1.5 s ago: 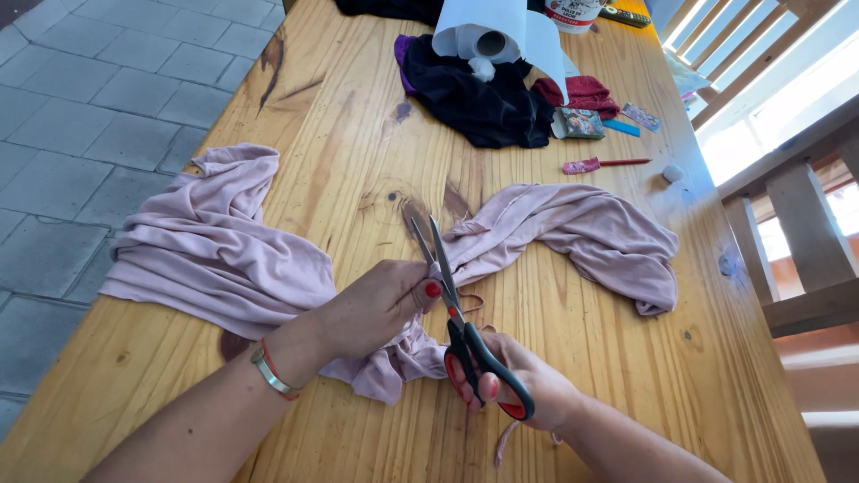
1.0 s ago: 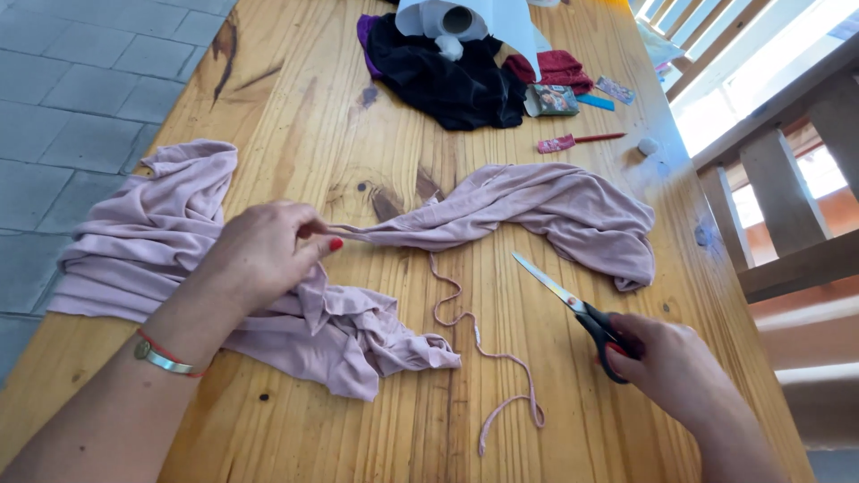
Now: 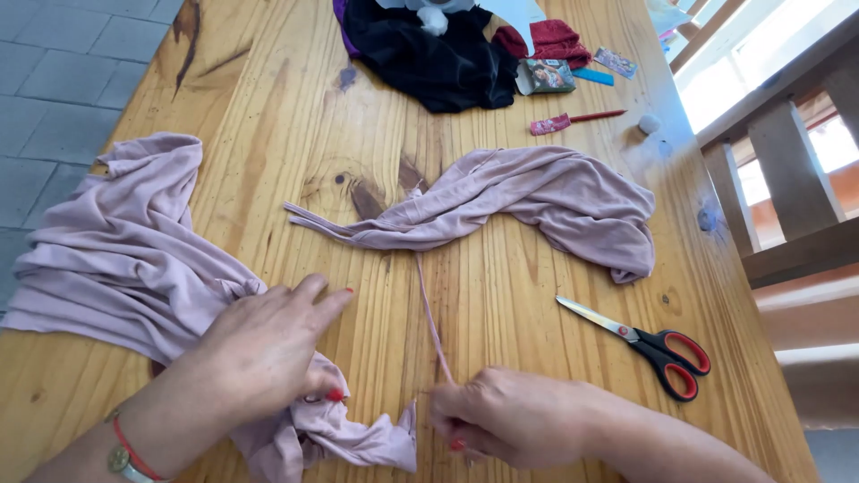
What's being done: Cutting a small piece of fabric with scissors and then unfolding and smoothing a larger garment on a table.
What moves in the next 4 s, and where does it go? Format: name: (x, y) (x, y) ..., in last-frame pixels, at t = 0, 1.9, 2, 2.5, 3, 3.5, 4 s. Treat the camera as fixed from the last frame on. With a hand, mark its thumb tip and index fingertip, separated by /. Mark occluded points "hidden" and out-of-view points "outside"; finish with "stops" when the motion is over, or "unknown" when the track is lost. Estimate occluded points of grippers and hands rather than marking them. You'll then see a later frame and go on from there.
red and black scissors: (640, 341) (620, 318) (612, 289) (627, 262) stops
pink garment panel with ruffled hem: (517, 192) hidden (292, 246) (297, 239) (313, 243) (281, 234) (372, 210)
crumpled pink fabric piece: (154, 275) (337, 97) stops
thin pink fabric strip: (439, 349) (507, 401) (507, 401) (507, 401) (545, 427) (692, 441) (692, 441)
right hand: (473, 434)/(465, 446) (617, 327)/(620, 315) (613, 300)/(615, 287) (402, 304)/(392, 279) (583, 376)/(592, 380) (465, 313)/(438, 298) (796, 176)/(777, 116)

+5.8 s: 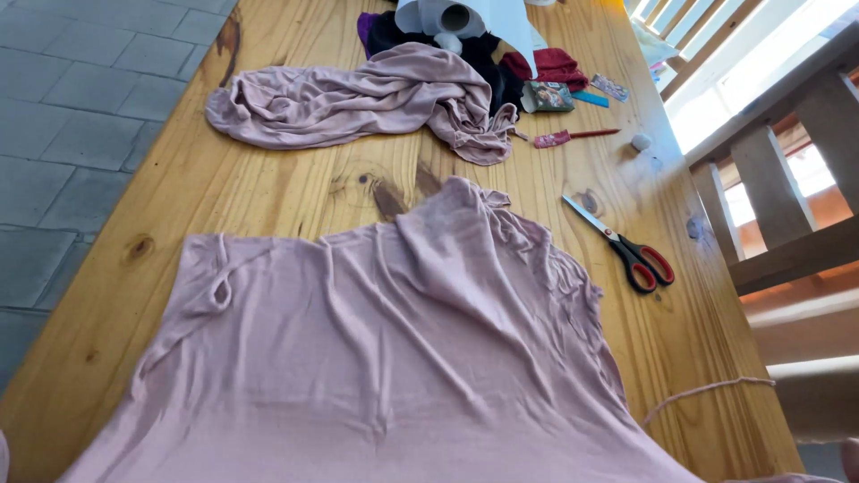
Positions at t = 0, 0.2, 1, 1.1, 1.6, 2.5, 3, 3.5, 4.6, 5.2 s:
pink garment panel with ruffled hem: hidden (374, 364) (400, 334) (414, 330) (448, 318) (449, 350) (457, 361) (433, 378) (453, 377) (452, 376)

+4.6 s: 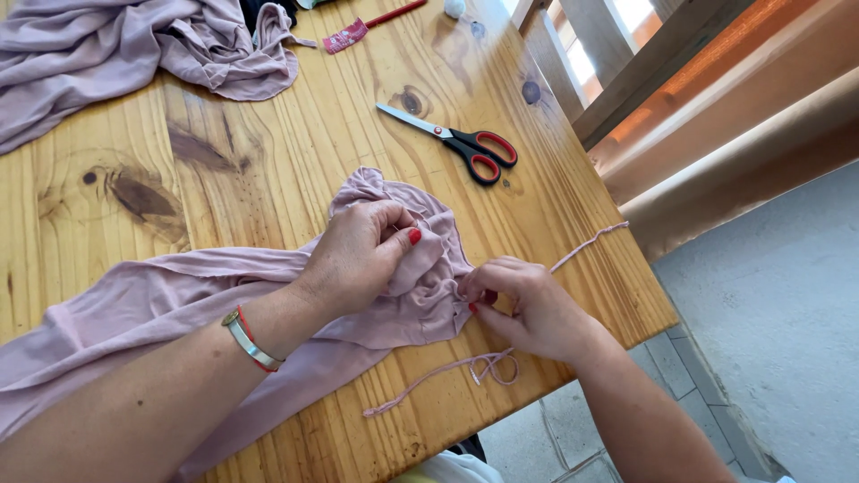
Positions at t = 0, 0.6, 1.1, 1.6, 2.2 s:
pink garment panel with ruffled hem: (289, 369) (286, 369) (280, 366) (194, 317) (187, 305)
left hand: (411, 225)/(420, 231) (404, 224)/(419, 229) (400, 227)/(413, 233) (426, 234)/(440, 233) (431, 224)/(451, 218)
right hand: (469, 306)/(470, 304) (458, 308)/(454, 300) (459, 306)/(462, 306) (454, 254)/(454, 246) (445, 217)/(447, 194)

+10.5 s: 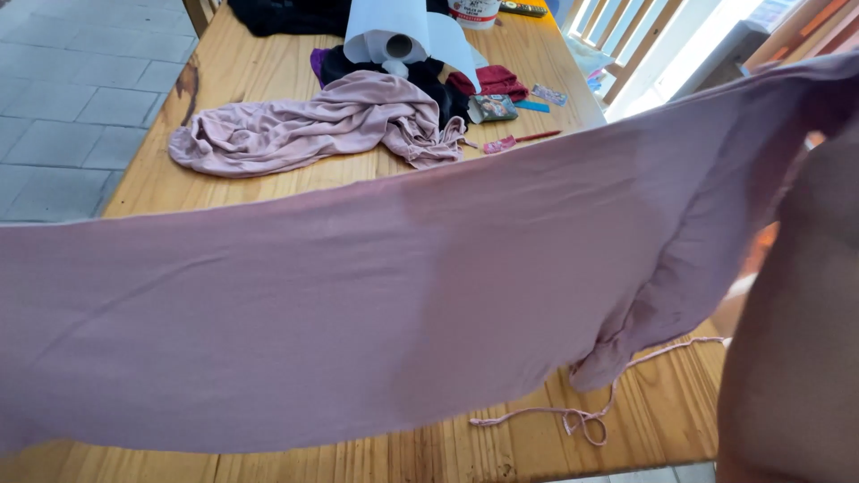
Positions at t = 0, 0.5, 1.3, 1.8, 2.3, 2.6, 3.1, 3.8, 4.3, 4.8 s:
red and black scissors: hidden (608, 246) (579, 238) (624, 246) stops
pink garment panel with ruffled hem: (389, 302) (328, 341) (383, 305) (401, 271) (408, 270) (409, 274) (414, 272) (394, 298) (391, 297) (436, 312)
thin pink fabric strip: (588, 417) (588, 417) (588, 417) (588, 417) (588, 417) (591, 426) (666, 393) hidden hidden hidden
right hand: (834, 83)/(802, 86) (555, 175)/(556, 175) (591, 253)/(587, 234) (584, 341)/(599, 347) (625, 365)/(621, 361) (635, 378)/(625, 370) (758, 389)/(756, 376) (589, 301)/(592, 303) (574, 284)/(577, 287) (567, 280)/(564, 276)

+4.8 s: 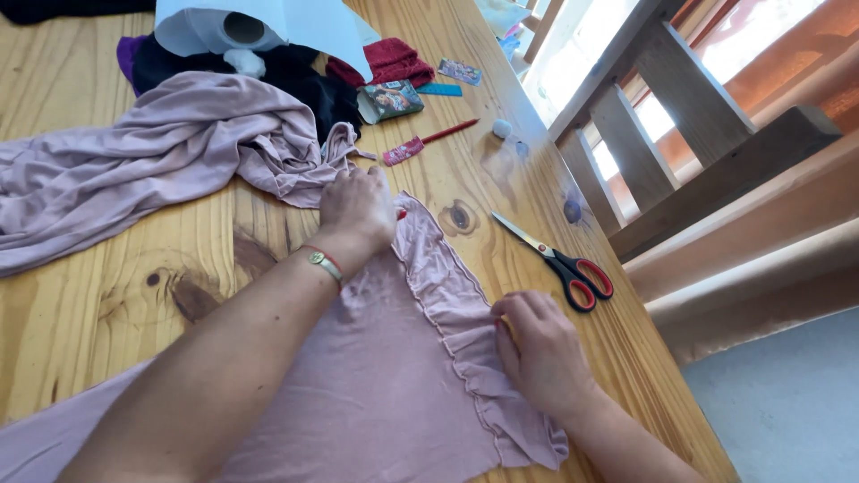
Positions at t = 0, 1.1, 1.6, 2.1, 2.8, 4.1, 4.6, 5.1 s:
pink garment panel with ruffled hem: (342, 389) (343, 382) (333, 380) (328, 395) (334, 396) (267, 433) (249, 450) (212, 467)
left hand: (387, 206)/(378, 188) (408, 201)/(401, 204) (377, 190)/(373, 196) (375, 233)/(367, 228) (374, 216)/(368, 222) (308, 311)/(281, 310) (293, 311)/(260, 303) (258, 322)/(249, 330)
right hand: (496, 328)/(492, 323) (389, 291)/(411, 254) (394, 238)/(393, 221) (403, 232)/(392, 205) (397, 235)/(391, 207) (347, 328)/(348, 245) (332, 365)/(333, 257) (307, 412)/(285, 292)

